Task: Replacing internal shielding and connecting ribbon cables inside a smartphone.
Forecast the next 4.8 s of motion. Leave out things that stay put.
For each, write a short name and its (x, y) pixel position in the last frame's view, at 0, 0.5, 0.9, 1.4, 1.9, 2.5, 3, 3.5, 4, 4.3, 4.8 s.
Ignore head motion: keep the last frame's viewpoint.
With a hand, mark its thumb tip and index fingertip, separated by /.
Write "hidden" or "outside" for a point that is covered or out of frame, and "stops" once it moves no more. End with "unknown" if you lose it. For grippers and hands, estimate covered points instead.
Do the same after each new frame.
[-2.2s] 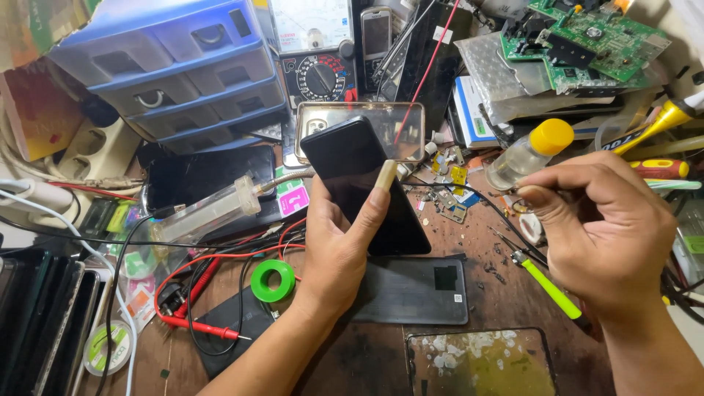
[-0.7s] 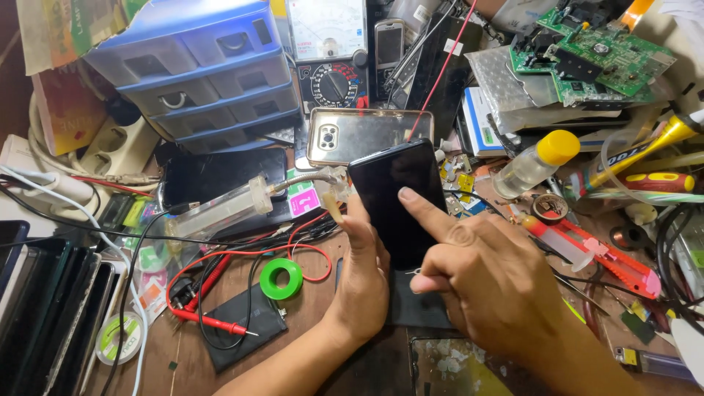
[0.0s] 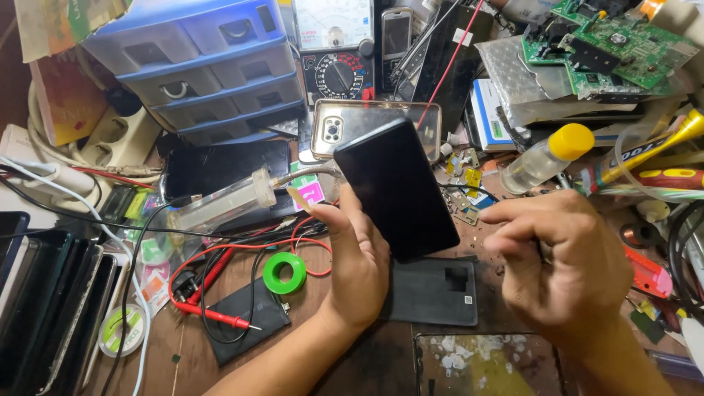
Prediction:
black smartphone with back cover removed: (397, 190) (376, 176) (378, 177) (375, 175) (376, 179) (379, 182) (377, 190) (373, 199) (385, 212) stops
small black SIM tray: hidden (477, 236) (477, 235) (475, 239) (478, 233) (472, 244) (478, 254) (483, 265) stops
left hand: (313, 209)/(359, 160) (286, 196)/(339, 209) (296, 196)/(343, 218) (292, 192)/(338, 230) (370, 181)/(363, 167) (362, 176)/(354, 145) (361, 174)/(358, 157) (360, 175)/(363, 185) (374, 182)/(380, 187) stops
right hand: (491, 236)/(500, 241) (469, 216)/(478, 219) (469, 216)/(479, 216) (465, 215)/(475, 219) (471, 214)/(478, 214) (462, 223)/(468, 222) (450, 236)/(459, 213) (442, 253)/(465, 225) (440, 262)/(463, 235) (438, 259)/(466, 232) (439, 257)/(465, 229)

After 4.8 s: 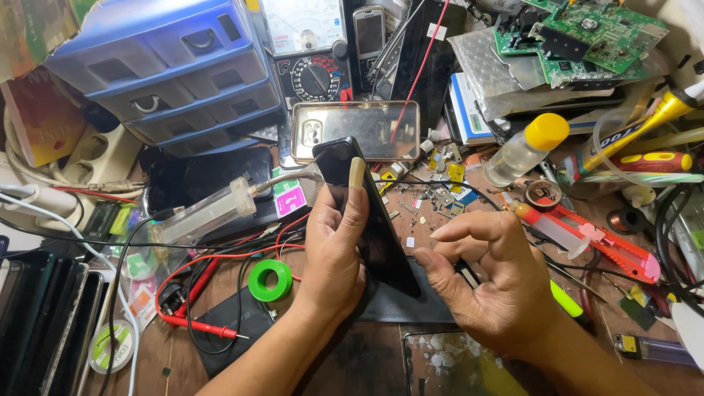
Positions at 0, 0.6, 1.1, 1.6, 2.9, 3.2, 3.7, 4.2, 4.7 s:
black smartphone with back cover removed: (367, 217) (368, 216) (366, 215) (361, 207) (369, 196) (371, 199) stops
small black SIM tray: (468, 274) (466, 275) (457, 274) (481, 261) hidden hidden hidden hidden hidden
left hand: (357, 189)/(365, 190) (374, 194)/(369, 181) (379, 197)/(368, 183) (373, 186)/(359, 162) (402, 205)/(369, 179) (407, 208)/(372, 182) (410, 212)/(371, 195) (404, 204)/(369, 181) (410, 209)/(370, 180)
right hand: (425, 262)/(449, 233) (424, 258)/(440, 237) (415, 255)/(429, 241) (442, 243)/(467, 218) (429, 239)/(422, 220) (429, 239)/(422, 226) (444, 232)/(433, 233) (427, 240)/(417, 226) (434, 235)/(428, 224)

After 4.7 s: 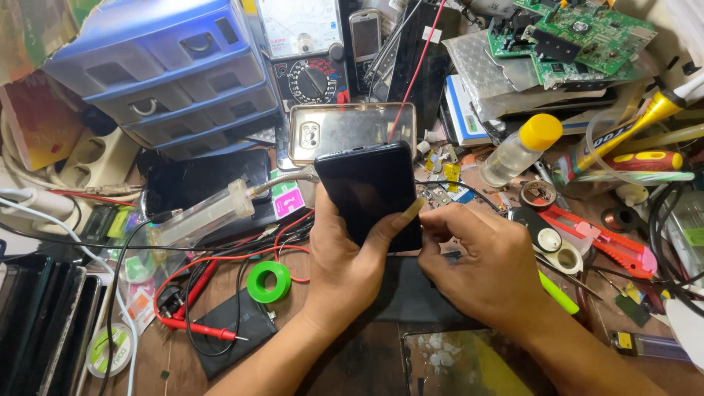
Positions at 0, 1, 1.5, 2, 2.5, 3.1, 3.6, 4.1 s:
black smartphone with back cover removed: (371, 199) (385, 200) (362, 193) (377, 257) (416, 301) (419, 295) (418, 293) (337, 235)
small black SIM tray: hidden hidden (428, 215) (415, 179) hidden hidden hidden (454, 215)
left hand: (406, 210)/(366, 182) (402, 216)/(369, 190) (403, 207)/(367, 165) (382, 255)/(404, 195) (405, 237)/(441, 223) (402, 231)/(430, 221) (407, 231)/(445, 222) (337, 214)/(369, 179)
right hand: (431, 235)/(424, 225) (423, 234)/(424, 235) (434, 216)/(429, 213) (422, 171)/(423, 169) (307, 206)/(285, 218) (279, 200)/(286, 219) (271, 198)/(289, 213) (438, 218)/(450, 213)

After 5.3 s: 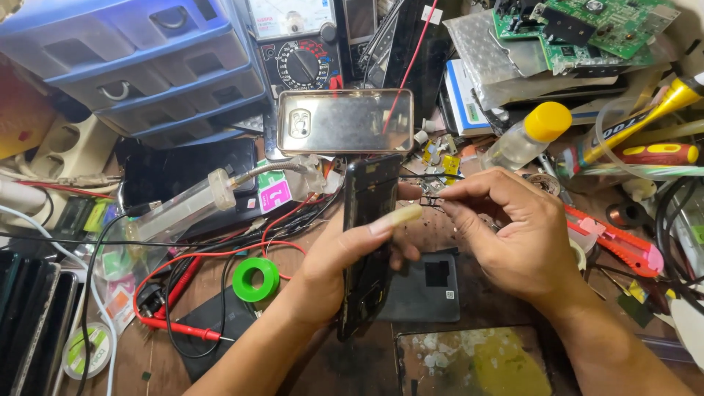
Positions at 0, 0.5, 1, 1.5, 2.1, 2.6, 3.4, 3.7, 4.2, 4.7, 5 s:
black smartphone with back cover removed: (368, 244) (383, 256) (378, 248) (344, 230) (346, 229) (353, 230) stops
small black SIM tray: (431, 201) (434, 218) (441, 213) hidden hidden hidden hidden hidden hidden hidden hidden
tiny white SIM card: hidden hidden hidden (405, 238) hidden hidden (418, 207) stops
left hand: (383, 229)/(415, 197) (414, 245)/(436, 214) (400, 236)/(433, 200) (349, 206)/(394, 164) (351, 199)/(394, 163) (358, 197)/(396, 171) (356, 195)/(397, 174) (361, 196)/(400, 176) (364, 198)/(401, 177) (364, 196)/(398, 174) (361, 195)/(395, 174)
right hand: (444, 204)/(443, 197) (445, 205)/(457, 177) (449, 198)/(462, 169) (409, 238)/(415, 227) (409, 238)/(417, 234) (428, 210)/(426, 200) (426, 218)/(426, 199) (428, 212)/(428, 198) (430, 211)/(436, 200) (430, 213)/(429, 199) (425, 215)/(422, 203)

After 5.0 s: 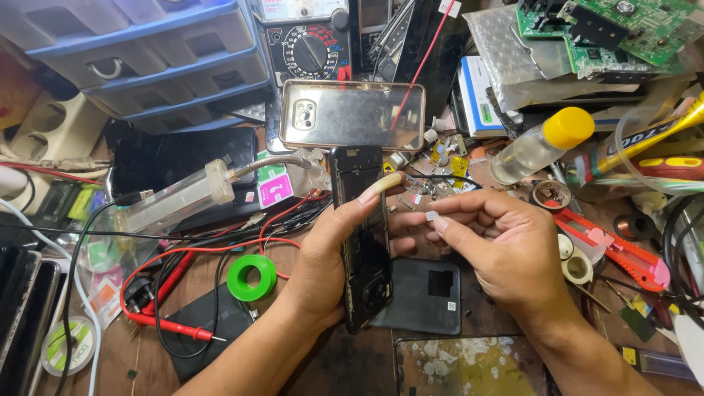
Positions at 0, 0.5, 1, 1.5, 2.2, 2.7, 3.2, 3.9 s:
right hand: (434, 221)/(431, 207) (433, 223)/(430, 206) (432, 226)/(431, 207) (432, 227)/(430, 208) (432, 226)/(430, 207) (432, 223)/(429, 205) (445, 222)/(431, 199) (442, 225)/(464, 182)

